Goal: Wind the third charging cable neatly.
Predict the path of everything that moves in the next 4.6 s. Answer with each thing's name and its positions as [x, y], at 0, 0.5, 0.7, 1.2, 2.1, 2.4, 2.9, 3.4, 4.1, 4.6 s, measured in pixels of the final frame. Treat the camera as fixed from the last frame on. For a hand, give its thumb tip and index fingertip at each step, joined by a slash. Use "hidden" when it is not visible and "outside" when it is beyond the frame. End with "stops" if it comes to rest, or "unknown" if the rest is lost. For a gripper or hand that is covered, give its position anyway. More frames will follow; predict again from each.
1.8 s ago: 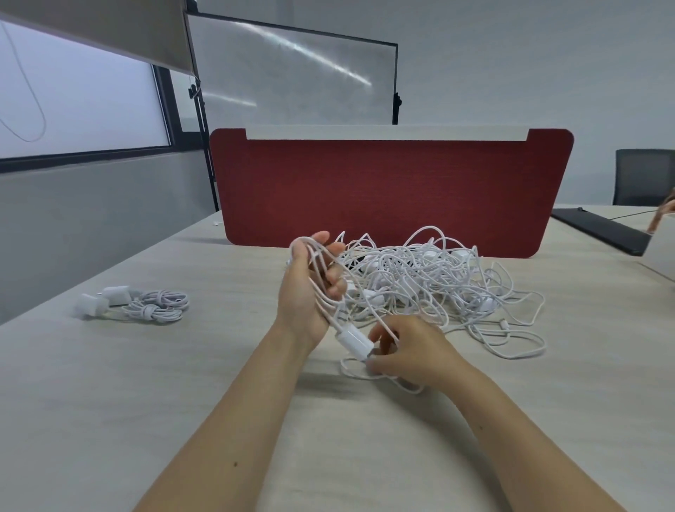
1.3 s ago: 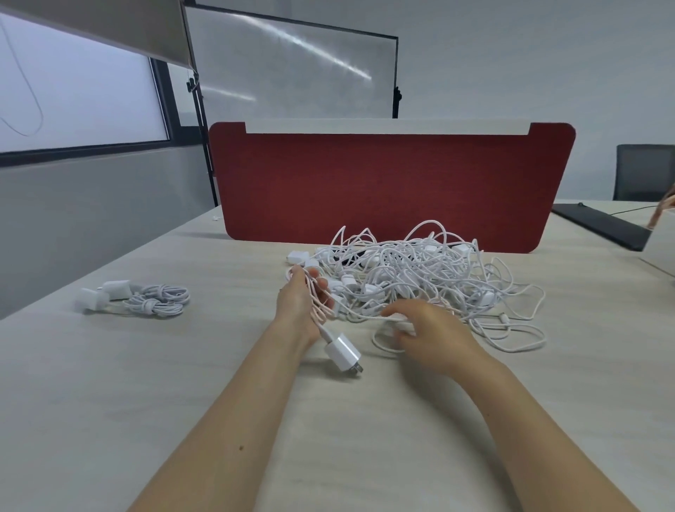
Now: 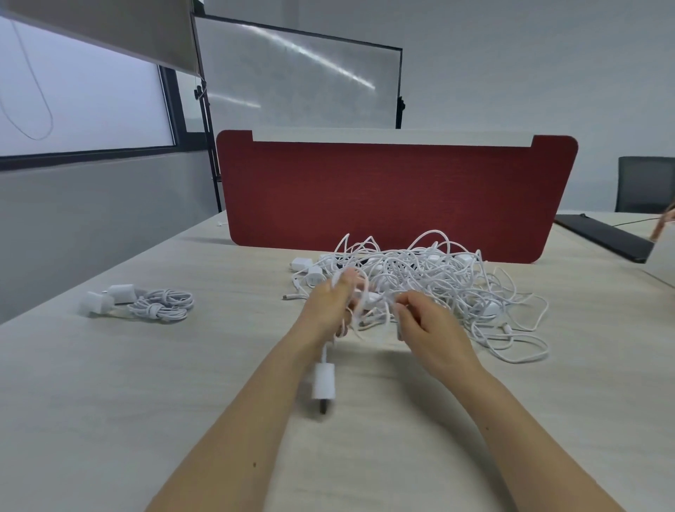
white charging cable with plug: [342, 327] [339, 331] [335, 332] [334, 332] [328, 328] [327, 332] [348, 345] [345, 346] [324, 326] [344, 342]
left hand: [348, 264]/[368, 291] [334, 271]/[356, 289] [329, 276]/[348, 299] [323, 282]/[341, 305] [319, 278]/[335, 288] [323, 272]/[336, 295] [366, 285]/[374, 333] [384, 290]/[381, 326] [303, 264]/[323, 285] [371, 287]/[367, 330]
right hand: [396, 305]/[394, 316] [435, 297]/[417, 271] [436, 303]/[410, 273] [433, 300]/[408, 307] [357, 347]/[362, 352] [347, 356]/[357, 361] [378, 299]/[388, 311] [397, 293]/[392, 308] [351, 337]/[367, 348] [379, 306]/[374, 319]

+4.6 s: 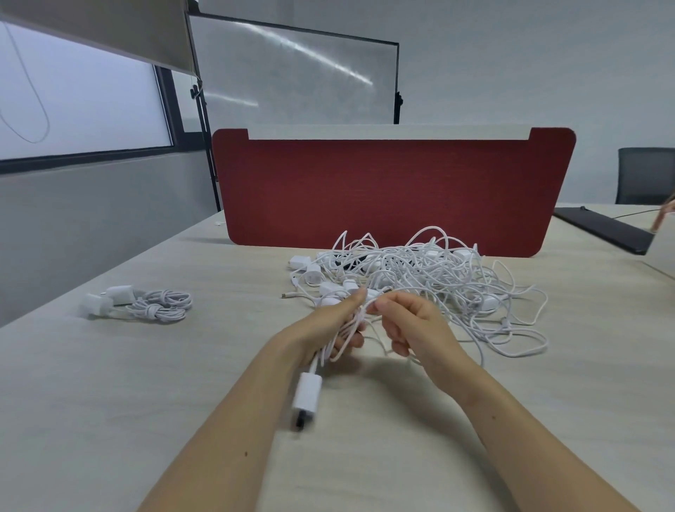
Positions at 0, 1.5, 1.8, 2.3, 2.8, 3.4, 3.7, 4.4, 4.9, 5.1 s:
white charging cable with plug: [342, 339] [362, 334] [358, 341] [352, 326] [354, 330] [342, 317] [354, 333] [349, 315] [365, 335] [359, 327]
left hand: [368, 284]/[364, 327] [394, 327]/[387, 338] [372, 362]/[385, 348] [378, 331]/[353, 319] [358, 296]/[351, 320] [341, 275]/[333, 299] [371, 303]/[353, 322] [340, 272]/[331, 301] [363, 276]/[358, 318] [345, 279]/[349, 303]
right hand: [376, 303]/[371, 315] [389, 325]/[381, 324] [363, 333]/[371, 320] [369, 300]/[365, 300] [368, 303]/[361, 312] [347, 338]/[333, 352] [366, 301]/[359, 325] [339, 338]/[356, 361] [366, 300]/[375, 320] [365, 314]/[367, 328]

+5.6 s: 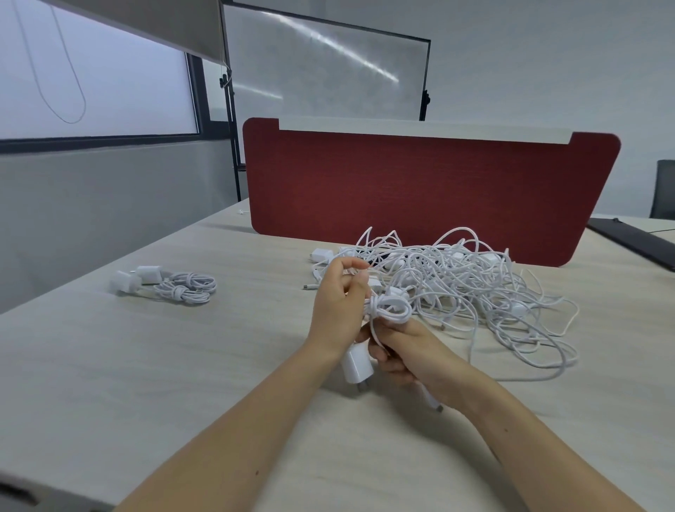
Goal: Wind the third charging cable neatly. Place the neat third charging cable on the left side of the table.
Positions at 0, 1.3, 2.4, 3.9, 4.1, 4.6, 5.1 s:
white charging cable with plug: [377, 315] [375, 313] [379, 320] [392, 332] [392, 327] [366, 318] [233, 333]
left hand: [363, 269]/[367, 267] [364, 268]/[385, 295] [381, 296]/[383, 294] [420, 326]/[404, 312] [403, 331]/[402, 321] [356, 327]/[359, 305] [198, 324]/[207, 317]
right hand: [371, 323]/[359, 342] [375, 313]/[376, 325] [400, 303]/[396, 299] [415, 297]/[419, 324] [421, 296]/[419, 318] [389, 312]/[381, 319] [227, 336]/[226, 337]

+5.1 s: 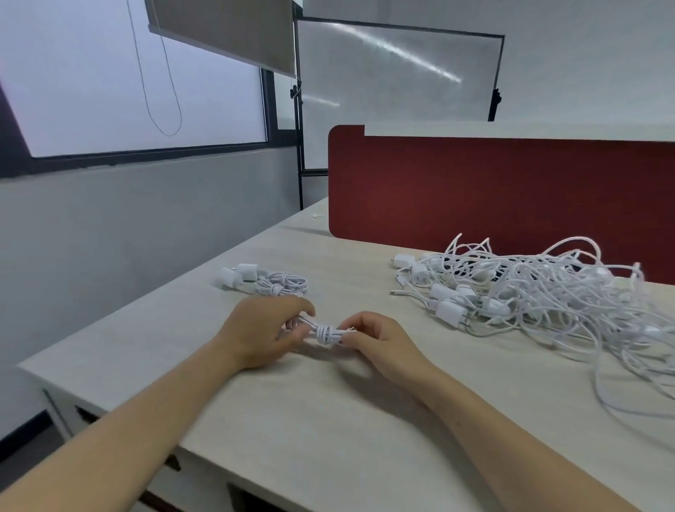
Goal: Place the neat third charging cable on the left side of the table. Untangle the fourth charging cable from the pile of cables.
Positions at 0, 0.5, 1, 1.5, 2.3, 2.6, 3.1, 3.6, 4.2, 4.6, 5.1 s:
white charging cable with plug: [322, 333] [274, 306] [252, 298] stops
white charging cable with plug: hidden hidden hidden [468, 315] [542, 340] [431, 356] [428, 359] [430, 330] [444, 341] [437, 355] [457, 331]
tangled pile of white cables: [543, 298] [543, 298] [543, 298] [553, 300] [673, 309] [671, 305] outside stops
left hand: [307, 322]/[310, 316] [255, 263]/[260, 265] [311, 266]/[321, 257] [447, 300]/[435, 287] [497, 317]/[475, 300] [443, 304]/[458, 310] [438, 285]/[456, 301] [399, 270]/[417, 269] [439, 285]/[456, 304] [482, 304]/[473, 328] [453, 264]/[478, 275]
right hand: [337, 336]/[334, 336] [292, 311]/[284, 305] [369, 297]/[356, 289] [468, 317]/[469, 311] [589, 337]/[576, 332] [522, 322]/[506, 307] [473, 304]/[458, 299] [469, 328]/[463, 331] [484, 293]/[477, 285] [477, 300]/[471, 296] [507, 305]/[496, 308]

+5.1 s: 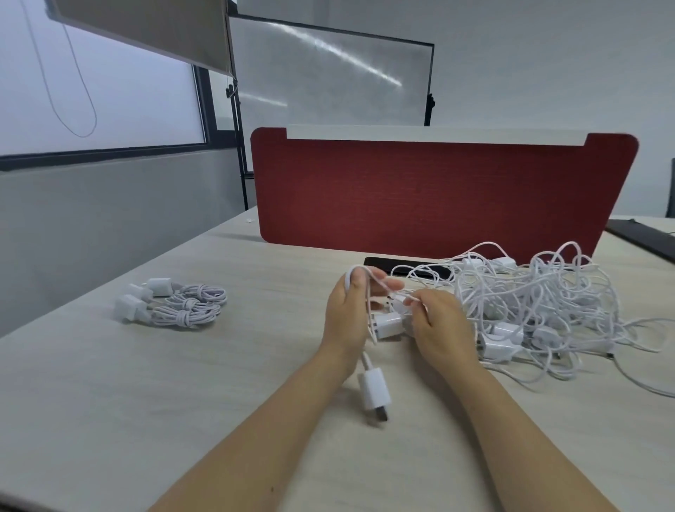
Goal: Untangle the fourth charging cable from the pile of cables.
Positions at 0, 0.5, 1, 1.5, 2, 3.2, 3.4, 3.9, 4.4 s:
white charging cable with plug: [368, 333] [344, 335] [326, 322] [322, 332] [335, 340] [351, 327] [345, 325] [320, 320] [313, 336]
left hand: [357, 267]/[380, 277] [315, 288]/[325, 295] [294, 273]/[316, 272] [302, 285]/[315, 286] [332, 278]/[346, 299] [331, 273]/[357, 277] [321, 274]/[345, 277] [295, 277]/[304, 275] [309, 272]/[321, 298]
right hand: [417, 302]/[407, 306] [415, 306]/[407, 308] [378, 317]/[373, 324] [383, 317]/[385, 318] [373, 302]/[371, 311] [395, 302]/[384, 298] [417, 299]/[411, 300] [364, 319]/[367, 333] [369, 295]/[374, 318]

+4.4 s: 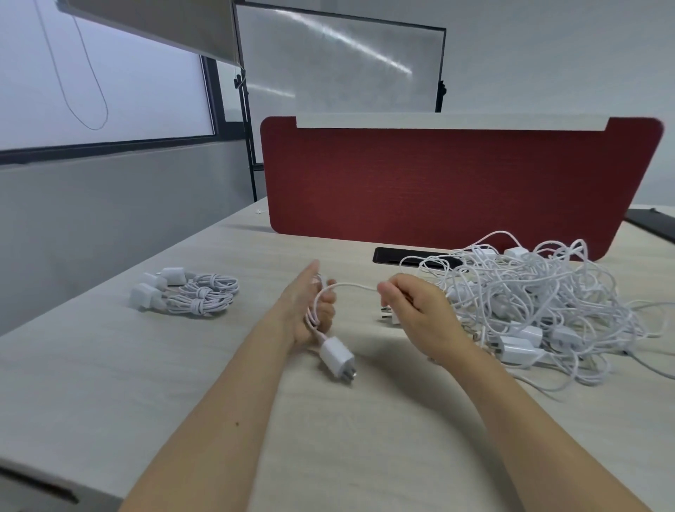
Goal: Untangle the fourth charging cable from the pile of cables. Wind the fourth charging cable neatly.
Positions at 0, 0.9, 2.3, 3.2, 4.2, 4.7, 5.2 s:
white charging cable with plug: [325, 324] [350, 320] [357, 338] [328, 320] [314, 322] [337, 343] [330, 330]
left hand: [321, 262]/[333, 287] [334, 259]/[356, 266] [377, 283]/[383, 316] [296, 255]/[321, 272] [307, 280]/[306, 283] [392, 302]/[376, 336] [344, 266]/[345, 291]
right hand: [381, 284]/[386, 307] [397, 297]/[390, 301] [394, 292]/[385, 288] [374, 299]/[382, 320] [374, 324]/[395, 337] [381, 297]/[377, 299] [356, 319]/[346, 343]

